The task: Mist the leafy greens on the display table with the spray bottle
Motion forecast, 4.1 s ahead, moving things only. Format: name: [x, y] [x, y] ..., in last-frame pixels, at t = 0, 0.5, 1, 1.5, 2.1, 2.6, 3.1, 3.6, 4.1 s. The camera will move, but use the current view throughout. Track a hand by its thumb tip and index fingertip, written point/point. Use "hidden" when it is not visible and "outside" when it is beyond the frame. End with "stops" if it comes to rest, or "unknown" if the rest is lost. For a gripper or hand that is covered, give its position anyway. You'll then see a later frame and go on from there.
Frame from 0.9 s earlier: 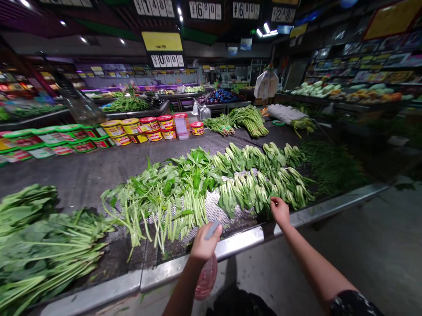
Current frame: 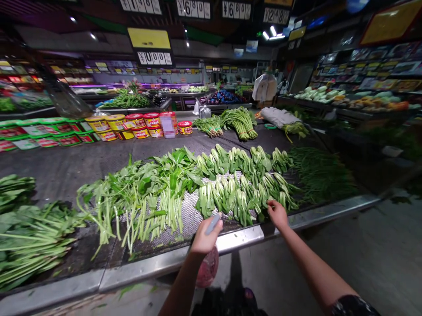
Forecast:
pink spray bottle with grey nozzle: [208, 260] [227, 257] [243, 257] [258, 240] [255, 236] [253, 212] [253, 212] [263, 215] [268, 213]
left hand: [222, 222]/[223, 220] [236, 219]/[235, 223] [249, 218]/[247, 231] [259, 206]/[258, 212] [258, 199]/[256, 206] [255, 178]/[253, 188] [252, 179]/[251, 188] [266, 182]/[265, 191] [273, 181]/[271, 190]
right hand: [270, 206]/[267, 203] [278, 200]/[274, 197] [277, 198]/[274, 195] [278, 198]/[275, 198] stops

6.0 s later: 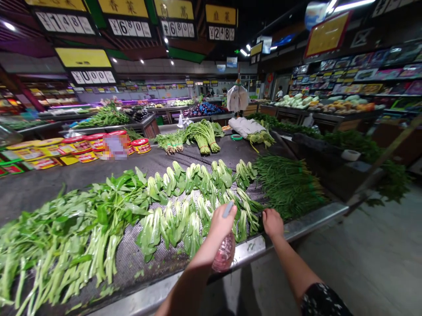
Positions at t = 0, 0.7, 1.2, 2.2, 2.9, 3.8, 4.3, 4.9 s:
pink spray bottle with grey nozzle: [224, 246] [223, 232] [218, 245] [200, 309] outside outside outside outside
left hand: [237, 206]/[236, 217] [234, 197]/[232, 207] [228, 208]/[229, 211] [219, 251]/[216, 266] [203, 267]/[203, 280] [188, 269]/[191, 278] [182, 267]/[186, 275] [171, 263]/[177, 251]
right hand: [265, 212]/[266, 213] [265, 212]/[265, 212] [265, 211]/[265, 213] [262, 218]/[261, 215] [263, 226]/[262, 223] [264, 228]/[261, 224] [261, 226]/[259, 223] [226, 233]/[222, 229]

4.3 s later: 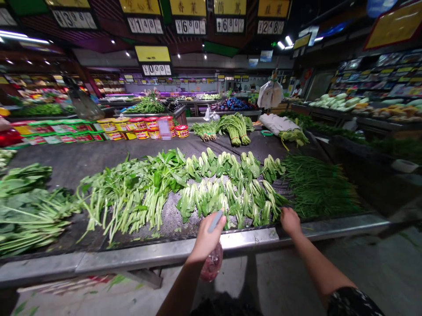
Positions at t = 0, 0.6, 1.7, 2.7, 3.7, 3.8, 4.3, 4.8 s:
pink spray bottle with grey nozzle: [212, 256] [210, 247] [178, 253] hidden hidden [182, 210] [173, 214] [162, 220]
left hand: [225, 217]/[227, 225] [217, 213]/[219, 208] [196, 216]/[200, 217] unknown
right hand: [284, 213]/[282, 211] [251, 211]/[248, 207] [242, 213]/[240, 214] stops

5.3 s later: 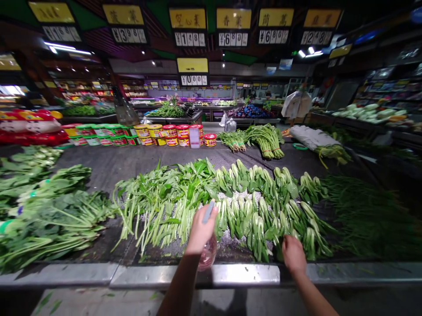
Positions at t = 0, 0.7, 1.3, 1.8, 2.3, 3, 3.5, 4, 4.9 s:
pink spray bottle with grey nozzle: [208, 248] [196, 258] [187, 275] [186, 283] [196, 283] [198, 283] [171, 275] [149, 287] [142, 294]
left hand: [217, 208]/[218, 207] [206, 215]/[206, 224] [199, 229]/[202, 227] [205, 237]/[208, 240] [216, 241]/[219, 239] [220, 241]/[224, 236] [190, 236]/[195, 232] [172, 243]/[179, 236] [161, 238]/[164, 245]
right hand: [286, 241]/[284, 237] [286, 242]/[284, 238] [287, 243]/[285, 239] [287, 243]/[285, 239] [286, 241]/[284, 235] [277, 231]/[276, 225] [246, 235]/[248, 226] [230, 233]/[231, 225] [218, 245]/[218, 237]

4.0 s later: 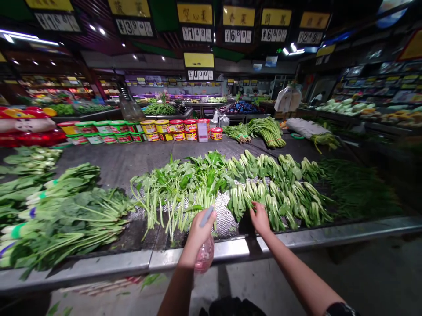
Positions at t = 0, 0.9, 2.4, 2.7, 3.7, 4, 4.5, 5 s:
pink spray bottle with grey nozzle: [204, 248] [207, 248] [137, 252] [125, 256] [106, 252] [121, 238] [145, 221] [131, 233]
left hand: [217, 213]/[217, 210] [211, 206]/[212, 214] [152, 212]/[157, 207] [145, 212]/[153, 210] [129, 214]/[137, 213] [141, 204]/[149, 207] [163, 189]/[165, 197] [152, 200]/[156, 208]
right hand: [252, 209]/[251, 203] [242, 220]/[240, 215] [209, 223]/[209, 219] stops

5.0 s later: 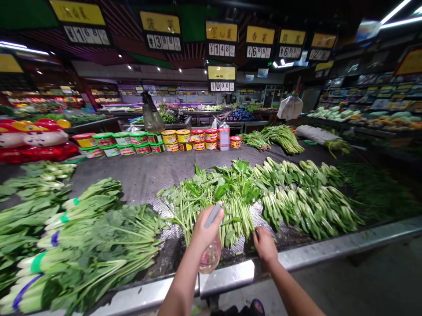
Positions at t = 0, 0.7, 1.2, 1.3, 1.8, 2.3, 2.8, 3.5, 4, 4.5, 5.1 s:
pink spray bottle with grey nozzle: [210, 248] [197, 282] [193, 299] [193, 299] [191, 297] [185, 305] [181, 312] [176, 303] [175, 300] [181, 276] [175, 259]
left hand: [224, 210]/[224, 219] [214, 242]/[216, 236] [214, 249]/[217, 247] [214, 250]/[216, 246] [210, 248]/[213, 243] [208, 256]/[210, 248] [207, 265]/[210, 259] [192, 252]/[195, 255] [189, 247]/[192, 249] [192, 226]/[195, 233] [182, 217]/[185, 221]

